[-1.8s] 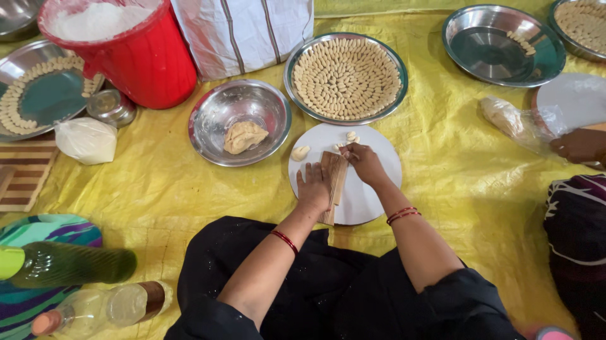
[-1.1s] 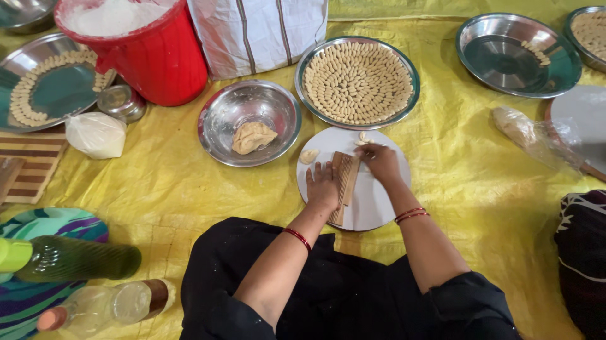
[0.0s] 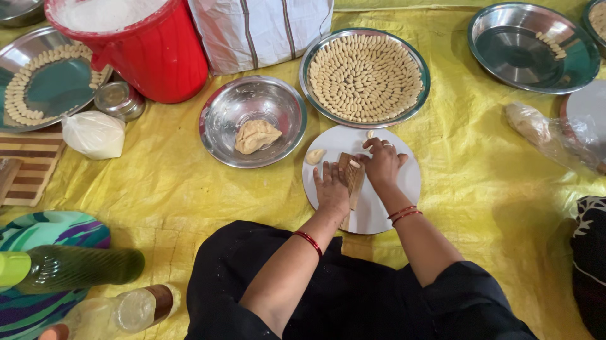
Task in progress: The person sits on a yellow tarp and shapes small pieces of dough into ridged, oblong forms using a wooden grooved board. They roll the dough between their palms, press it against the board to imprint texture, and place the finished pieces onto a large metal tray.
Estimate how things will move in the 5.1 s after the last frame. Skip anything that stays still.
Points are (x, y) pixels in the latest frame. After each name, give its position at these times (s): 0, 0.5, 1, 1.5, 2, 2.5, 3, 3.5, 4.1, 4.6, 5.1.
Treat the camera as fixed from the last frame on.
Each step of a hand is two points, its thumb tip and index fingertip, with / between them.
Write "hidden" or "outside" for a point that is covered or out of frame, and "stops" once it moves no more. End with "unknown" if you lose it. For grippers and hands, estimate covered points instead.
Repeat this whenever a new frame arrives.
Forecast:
small dough piece: (354, 163) (373, 143) stops
left hand: (343, 195)/(339, 166) (340, 196)/(341, 166) (274, 221)/(268, 205) (280, 244)/(273, 235) (354, 275)/(340, 260) (361, 280)/(355, 268) (368, 290)/(362, 272) (362, 282)/(358, 271) (392, 311)/(389, 292) (360, 273)/(358, 270) (389, 287)/(394, 274)
right hand: (356, 154)/(366, 146) (400, 142)/(408, 138) (473, 252)/(474, 243) (528, 325)/(503, 312) outside outside outside outside outside (384, 268)/(399, 274) (388, 267)/(398, 270)

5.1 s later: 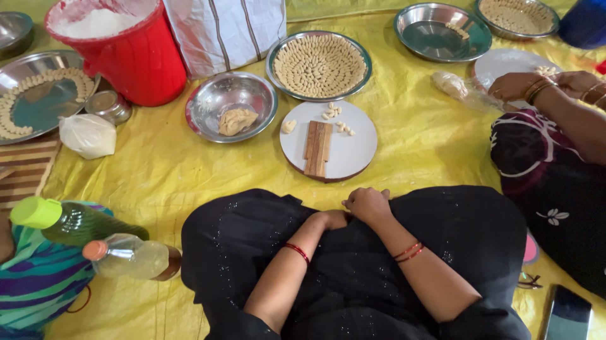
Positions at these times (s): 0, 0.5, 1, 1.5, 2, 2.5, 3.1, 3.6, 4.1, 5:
grooved wooden board: (317, 149) (317, 149) (317, 149) (317, 149) (317, 149) (317, 149) (317, 149) (317, 149) (317, 149) (313, 162)
small dough piece: hidden hidden hidden (350, 135) hidden hidden hidden hidden (290, 143) (316, 138)
left hand: (352, 230)/(356, 223) (351, 236)/(343, 228) (313, 218)/(309, 218) (327, 156)/(330, 163) (291, 130)/(311, 125) (280, 125)/(299, 119) (289, 129)/(317, 125) (286, 134)/(311, 135) (272, 125)/(306, 115) (311, 178)/(305, 142)
right hand: (345, 204)/(353, 207) (341, 222)/(349, 219) (358, 153)/(365, 159) (351, 143)/(356, 139) (276, 143)/(279, 118) (277, 156)/(284, 122) (283, 147)/(295, 125) (275, 161)/(278, 140) (295, 132)/(292, 119) (315, 147)/(320, 141)

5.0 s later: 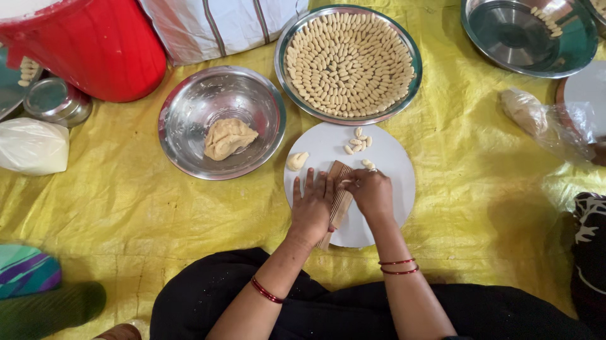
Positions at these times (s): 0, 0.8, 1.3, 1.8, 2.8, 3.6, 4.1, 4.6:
small dough piece: (346, 181) (348, 171) (356, 165) (356, 154) stops
left hand: (331, 227)/(328, 175) (330, 228)/(326, 176) (330, 228)/(325, 175) (322, 222)/(322, 173) (329, 176)/(331, 166) (325, 172)/(330, 165) (292, 162)/(333, 148) (280, 159)/(318, 139)
right hand: (342, 185)/(348, 176) (354, 167)/(364, 153) (382, 167)/(367, 168) (371, 167)/(373, 153) (373, 174)/(376, 171) (379, 170)/(376, 165) (284, 200)/(280, 172) (274, 213)/(276, 173)

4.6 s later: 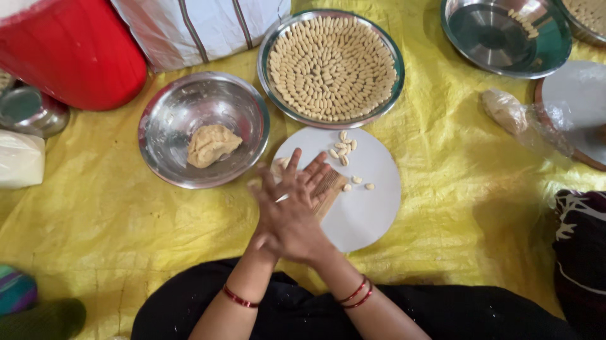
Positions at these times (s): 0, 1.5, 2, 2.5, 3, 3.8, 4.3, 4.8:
grooved wooden board: (324, 196) (324, 196) (324, 196) (310, 214) (314, 212) stops
small dough piece: hidden (297, 219) (329, 194) (350, 187) (329, 196) (347, 183) hidden hidden
small dough piece: (347, 187) hidden hidden hidden hidden hidden (370, 187) (354, 185)
left hand: (267, 175)/(305, 154) (267, 175)/(312, 166) (282, 171)/(303, 166) (317, 229)/(324, 182) (322, 232)/(322, 179) (323, 234)/(320, 180) (315, 232)/(320, 179) (310, 180)/(312, 165)
right hand: (262, 229)/(264, 189) (337, 189)/(340, 181) (320, 195)/(326, 188) (347, 189)/(356, 184) (335, 195)/(335, 188) (341, 186)/(350, 183) (373, 188)/(372, 175) (351, 185)/(348, 178)

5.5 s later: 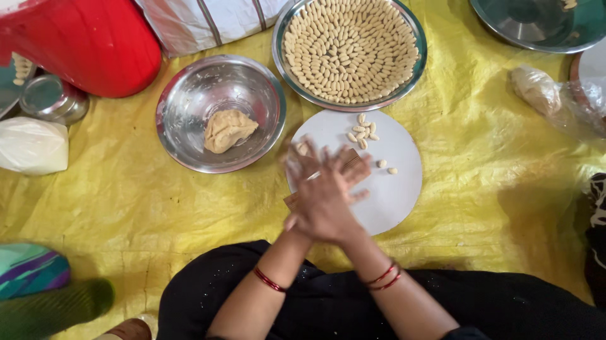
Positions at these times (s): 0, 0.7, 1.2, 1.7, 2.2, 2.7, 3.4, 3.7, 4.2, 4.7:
small dough piece: hidden hidden (315, 195) (349, 161) (367, 150) (366, 146) (369, 147) (365, 162) (342, 169) (355, 163)
left hand: (306, 156)/(351, 142) (293, 161)/(342, 164) (282, 153)/(327, 138) (298, 147)/(321, 119) outside/(489, 296) outside outside (347, 200)/(342, 171) (337, 197)/(327, 161) (337, 203)/(324, 161)
right hand: (281, 205)/(284, 155) (268, 222)/(273, 156) (318, 171)/(312, 154) (342, 161)/(344, 157) (361, 151)/(367, 146) (361, 149)/(367, 146) (362, 148)/(369, 143) (356, 158)/(362, 155) (338, 173)/(350, 160) (363, 157)/(374, 145)

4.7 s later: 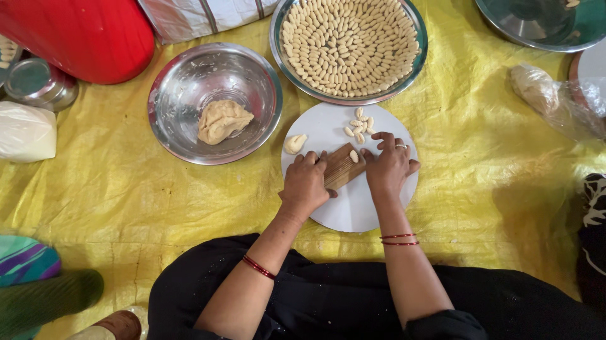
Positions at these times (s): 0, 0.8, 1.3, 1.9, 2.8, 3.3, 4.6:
grooved wooden board: (327, 174) (333, 175) (336, 175) (341, 174) (341, 174) (341, 174) (331, 175)
small dough piece: (389, 167) (386, 169) hidden hidden hidden (299, 194) (343, 167)
left hand: (335, 196)/(323, 153) (338, 200)/(335, 160) (306, 146)/(341, 140) (297, 157)/(330, 135) (298, 145)/(325, 176) (273, 140)/(327, 131) (331, 193)/(335, 149)
right hand: (363, 150)/(375, 138) (385, 170)/(387, 150) (322, 173)/(327, 145) (271, 200)/(280, 144) (272, 201)/(265, 152) (373, 149)/(375, 150) (344, 167)/(357, 154)

